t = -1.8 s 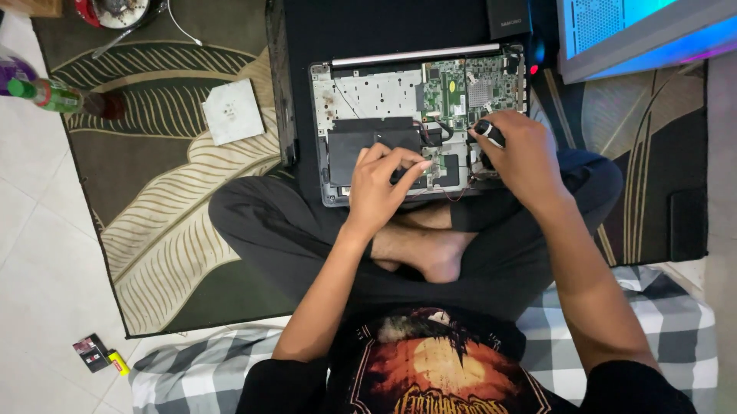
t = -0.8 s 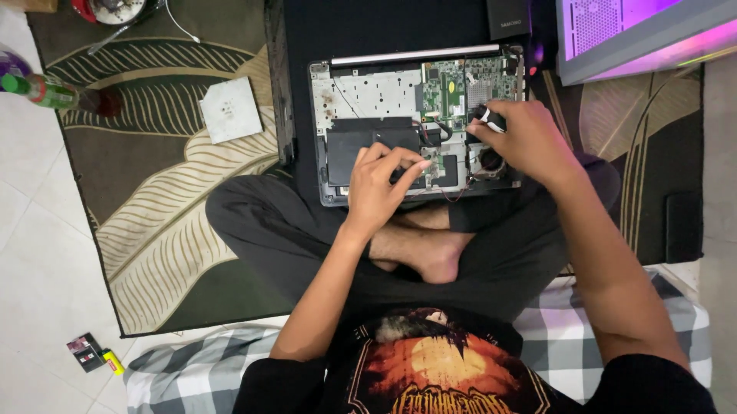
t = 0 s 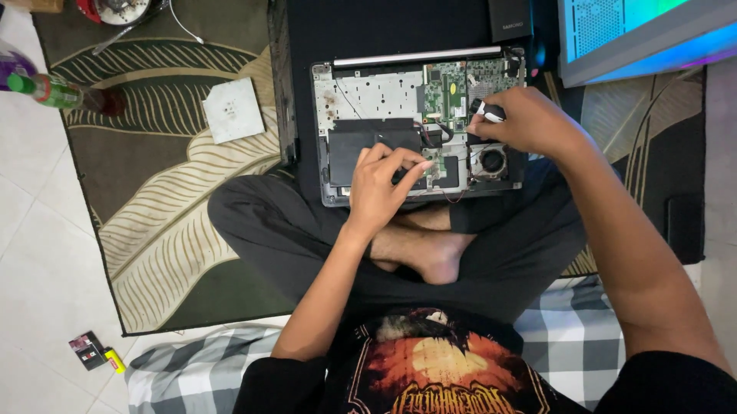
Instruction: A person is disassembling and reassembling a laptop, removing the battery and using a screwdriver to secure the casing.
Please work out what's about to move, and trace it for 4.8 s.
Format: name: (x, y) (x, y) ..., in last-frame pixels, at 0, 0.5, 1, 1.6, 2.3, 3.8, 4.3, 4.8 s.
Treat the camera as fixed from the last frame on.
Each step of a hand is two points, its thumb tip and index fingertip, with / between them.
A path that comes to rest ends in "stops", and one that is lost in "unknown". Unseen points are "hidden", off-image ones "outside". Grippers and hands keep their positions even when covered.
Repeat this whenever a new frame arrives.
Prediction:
black and white screwdriver: (488, 110) (505, 105) (511, 121) (489, 79) (475, 76) (508, 68) (510, 73) (516, 77)
left hand: (428, 164)/(422, 163) (429, 164)/(422, 161) (431, 164)/(428, 143) (429, 165)/(425, 149) (429, 166)/(427, 154) stops
right hand: (478, 121)/(487, 134) (474, 111)/(498, 110) (489, 123)/(492, 134) (479, 90)/(489, 76) (492, 80)/(485, 67) (506, 85)/(513, 58) (505, 88)/(517, 64) (503, 100)/(500, 74)

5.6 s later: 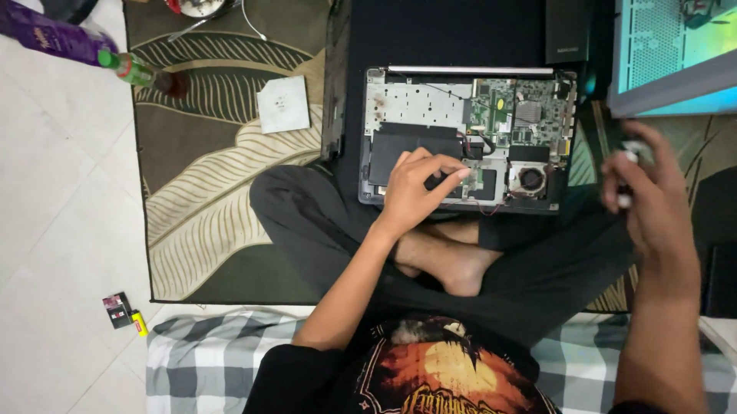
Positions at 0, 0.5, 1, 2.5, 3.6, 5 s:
black and white screwdriver: (628, 173) (617, 213) (618, 215) (564, 269) (570, 195) (571, 196)
black laptop bottom cover: (335, 78) (335, 78) (332, 76) (419, 223) (458, 144) (456, 144)
left hand: (465, 177)/(464, 173) (351, 149)/(343, 135) (320, 150)/(316, 134) (301, 203)/(307, 193) (376, 191)/(356, 158) (370, 191)/(351, 166)
right hand: (620, 161)/(629, 121) (612, 211)/(618, 198) (609, 211)/(615, 198) (529, 265)/(538, 236) (549, 178)/(562, 165) (553, 182)/(564, 163)

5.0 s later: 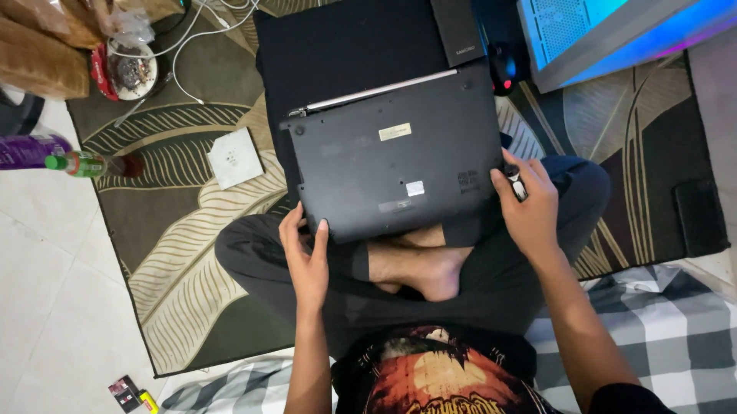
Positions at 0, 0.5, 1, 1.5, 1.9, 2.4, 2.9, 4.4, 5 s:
black and white screwdriver: (515, 182) (516, 178) (515, 178) (517, 179) (522, 200) (522, 223) (526, 227) (524, 196) (510, 150)
black laptop bottom cover: (396, 158) (398, 153) (398, 151) (395, 144) (399, 160) (402, 183) (406, 180) (400, 175) (398, 172)
laptop with silver hinge: (396, 154) (396, 154) (396, 154) (396, 154) (397, 161) (396, 181) (401, 180) (398, 175) (396, 172)
left hand: (324, 223)/(303, 203) (326, 217)/(305, 202) (323, 212)/(302, 196) (322, 209)/(305, 202) (318, 225)/(310, 216) (323, 250)/(315, 238) (322, 247)/(313, 234) (318, 230)/(328, 224) (311, 224)/(328, 218)
right hand: (495, 172)/(501, 151) (492, 166)/(501, 153) (491, 168)/(500, 158) (494, 171)/(501, 159) (497, 192)/(502, 181) (500, 211)/(504, 198) (503, 212)/(507, 196) (496, 175)/(491, 180) (489, 145)/(489, 155)

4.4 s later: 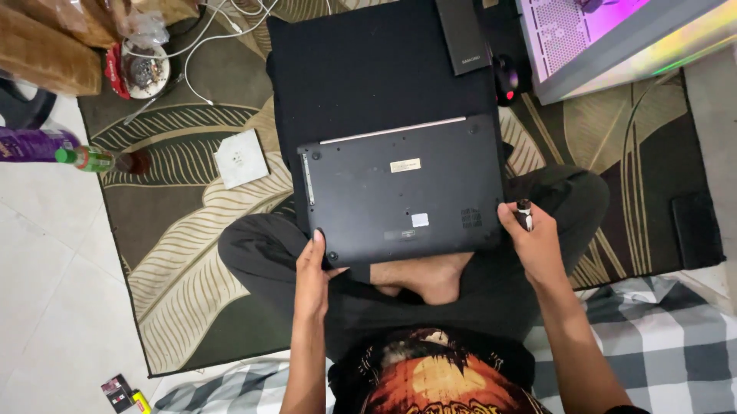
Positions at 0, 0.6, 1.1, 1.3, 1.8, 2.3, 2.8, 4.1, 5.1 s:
black and white screwdriver: (525, 215) (512, 170) (514, 135) (509, 132) (499, 125) (443, 264) (435, 248) (517, 55) (495, 54)
black laptop bottom cover: (404, 191) (402, 188) (404, 187) (404, 191) (405, 194) (404, 192) (399, 167) (397, 158) (397, 158)
laptop with silver hinge: (403, 191) (401, 188) (402, 188) (402, 192) (403, 195) (403, 193) (397, 168) (397, 158) (397, 158)
left hand: (322, 243)/(332, 237) (316, 237)/(332, 231) (316, 237)/(332, 230) (317, 239)/(333, 231) (314, 239)/(330, 232) (312, 242)/(335, 236) (337, 245)/(355, 271) (361, 154)/(342, 117) (363, 150)/(343, 113)
right hand: (498, 193)/(493, 199) (492, 165)/(491, 174) (485, 129)/(488, 139) (484, 133)/(495, 148) (476, 121)/(480, 123) (425, 279)/(411, 236) (434, 236)/(402, 219) (491, 63)/(548, 26) (480, 75)/(515, 25)

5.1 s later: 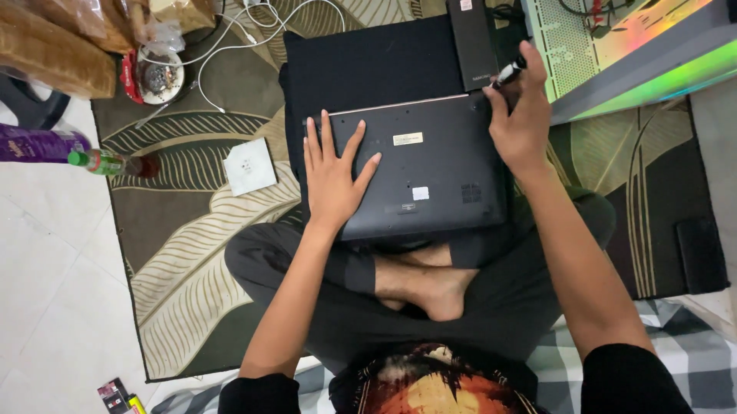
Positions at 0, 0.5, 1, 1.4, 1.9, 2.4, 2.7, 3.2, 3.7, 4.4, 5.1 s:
black and white screwdriver: (507, 74) (548, 73) (520, 96) (522, 147) (508, 99) (448, 78) (429, 88) (425, 88) (425, 90) (418, 185) (485, 159)
right hand: (491, 93)/(525, 47) (521, 76)/(558, 44) (496, 103)/(517, 75) (494, 141)/(518, 120) (489, 125)/(530, 59) (432, 93)/(470, 53) (410, 100)/(444, 57) (400, 99)/(441, 56) (410, 104)/(435, 62) (403, 189)/(417, 162) (463, 164)/(518, 132)

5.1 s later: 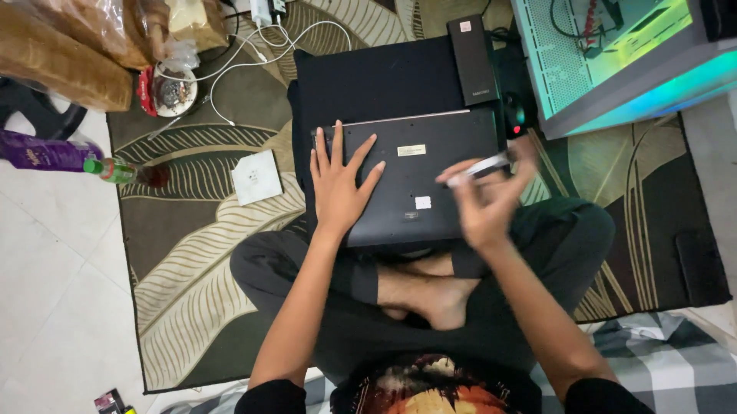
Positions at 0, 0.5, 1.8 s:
black and white screwdriver: (484, 168) (538, 145) (443, 186)
left hand: (383, 165)/(376, 137) (384, 165)/(375, 136) (389, 175)/(395, 173)
right hand: (462, 174)/(515, 142) (526, 145)/(534, 140) (433, 212)/(470, 176)

